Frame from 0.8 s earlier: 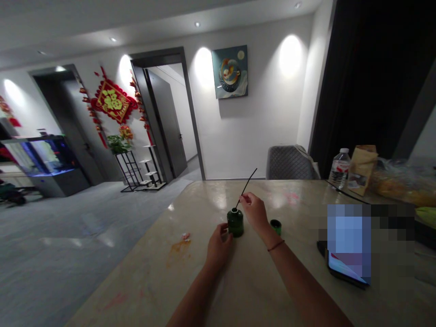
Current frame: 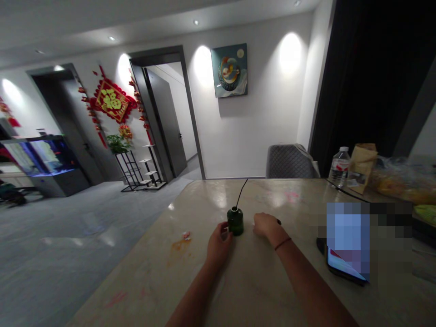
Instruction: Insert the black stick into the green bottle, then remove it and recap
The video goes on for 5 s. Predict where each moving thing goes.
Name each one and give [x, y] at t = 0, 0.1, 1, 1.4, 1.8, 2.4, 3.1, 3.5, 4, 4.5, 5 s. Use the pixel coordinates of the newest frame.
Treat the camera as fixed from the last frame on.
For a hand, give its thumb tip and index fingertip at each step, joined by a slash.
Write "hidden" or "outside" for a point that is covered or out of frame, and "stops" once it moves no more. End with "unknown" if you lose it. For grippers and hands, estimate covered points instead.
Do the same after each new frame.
green glass bottle: [235, 223] [235, 222] [235, 222] [235, 222] [235, 222] [235, 222] [242, 227] [241, 214] [241, 203] stops
left hand: [231, 233]/[230, 224] [231, 233]/[230, 224] [231, 232]/[230, 224] [231, 231]/[230, 224] [231, 231]/[230, 224] [227, 233]/[230, 223] [226, 237]/[232, 231] [221, 232]/[226, 229] stops
right hand: [255, 227]/[255, 224] [255, 228]/[254, 226] [244, 196]/[246, 197] [240, 202]/[240, 203] [242, 203]/[240, 206] [236, 228]/[238, 212] [238, 239]/[245, 219] [238, 225]/[243, 213] [238, 213]/[244, 201] [236, 207]/[250, 198] [240, 212]/[246, 199]

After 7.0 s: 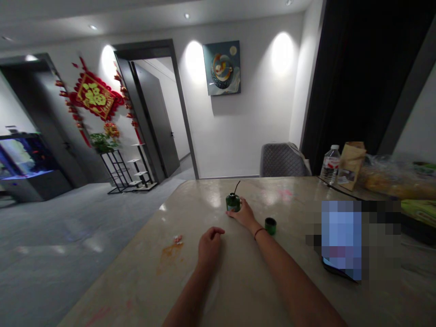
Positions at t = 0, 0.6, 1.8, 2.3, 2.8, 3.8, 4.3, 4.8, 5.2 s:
thin black stick: [235, 191] [238, 187] [233, 185] [233, 185] [233, 185] [233, 185] [231, 187] [229, 186] [228, 184]
right hand: [228, 213]/[239, 197] [235, 188]/[235, 191] [240, 203]/[238, 197] [234, 214]/[234, 199] [235, 214]/[242, 195] [237, 202]/[240, 191] [235, 192]/[234, 194] [232, 191]/[232, 189] [229, 193]/[230, 188]

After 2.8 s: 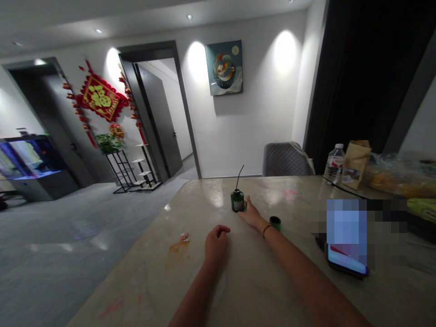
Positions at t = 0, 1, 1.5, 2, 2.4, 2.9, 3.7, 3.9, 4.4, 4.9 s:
thin black stick: [237, 184] [237, 184] [235, 186] [233, 185] [233, 183] [232, 183] [230, 182] [229, 180] [233, 183] [248, 186]
left hand: [222, 232]/[227, 227] [226, 231]/[226, 226] [228, 233]/[229, 235] stops
right hand: [239, 213]/[246, 194] [241, 200]/[244, 189] [239, 191]/[238, 192] [237, 189]/[236, 188] [233, 191]/[234, 186] [236, 191]/[232, 187] [233, 188]/[231, 186] [234, 189]/[231, 188] [236, 188]/[234, 189] [245, 177]/[247, 175]

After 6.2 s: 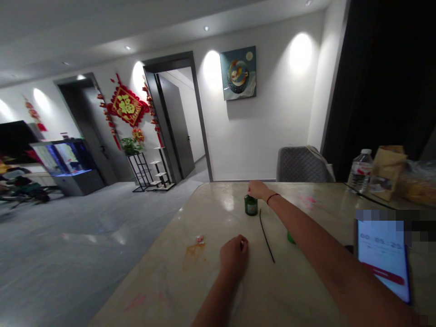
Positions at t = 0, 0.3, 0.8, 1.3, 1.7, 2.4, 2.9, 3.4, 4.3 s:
green glass bottle: [251, 206] [251, 206] [251, 206] [251, 206] [251, 206] [251, 206] [251, 206] [254, 203] [251, 221]
short white stick: hidden hidden hidden hidden hidden [255, 190] [271, 200] [277, 237] [277, 237]
right hand: [250, 192]/[249, 191] [251, 193]/[249, 193] [252, 192]/[249, 192] [250, 192]/[246, 189] [254, 196]/[250, 190] [256, 189]/[253, 183] [272, 184]/[271, 183] [256, 204]/[255, 187] [267, 220]/[269, 213]

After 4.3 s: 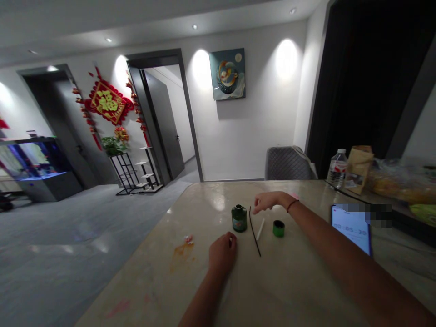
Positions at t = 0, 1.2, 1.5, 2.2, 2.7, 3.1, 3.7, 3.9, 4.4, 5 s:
green bottle cap: [279, 229] [238, 198] [238, 203] [238, 204] stops
left hand: [234, 238]/[234, 241] [234, 238]/[235, 241] [232, 239]/[232, 229] [239, 241]/[234, 222] [238, 241]/[233, 221] [238, 240]/[234, 221] [239, 243]/[234, 222] [239, 243]/[235, 222] [239, 243]/[236, 222] [234, 237]/[235, 239]
right hand: [254, 217]/[257, 211] [238, 205]/[240, 195] [238, 211]/[238, 198] [245, 197]/[243, 194] [247, 198]/[247, 193] [245, 199]/[243, 197] [245, 198]/[245, 195] [242, 199]/[243, 194] [239, 208]/[240, 198] [255, 214]/[256, 211]

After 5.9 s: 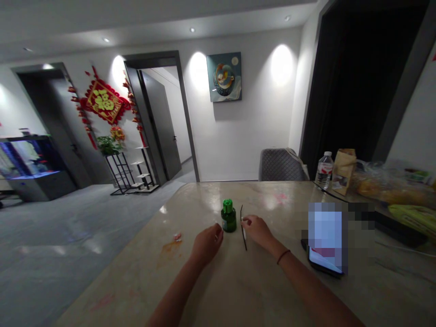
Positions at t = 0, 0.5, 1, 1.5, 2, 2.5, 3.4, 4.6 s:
green glass bottle: [229, 221] [229, 221] [229, 221] [229, 221] [229, 221] [229, 221] [229, 221] [227, 231]
left hand: [221, 232]/[220, 236] [216, 230]/[209, 237] [215, 234]/[220, 219] [215, 238]/[220, 224] [217, 235]/[215, 246] [193, 214]/[207, 240] unknown
right hand: [243, 222]/[243, 225] [243, 222]/[243, 225] [252, 228]/[237, 218] [248, 226]/[240, 215] [240, 214]/[242, 218] [258, 202]/[258, 228] [245, 197]/[250, 204] [220, 220]/[223, 216]

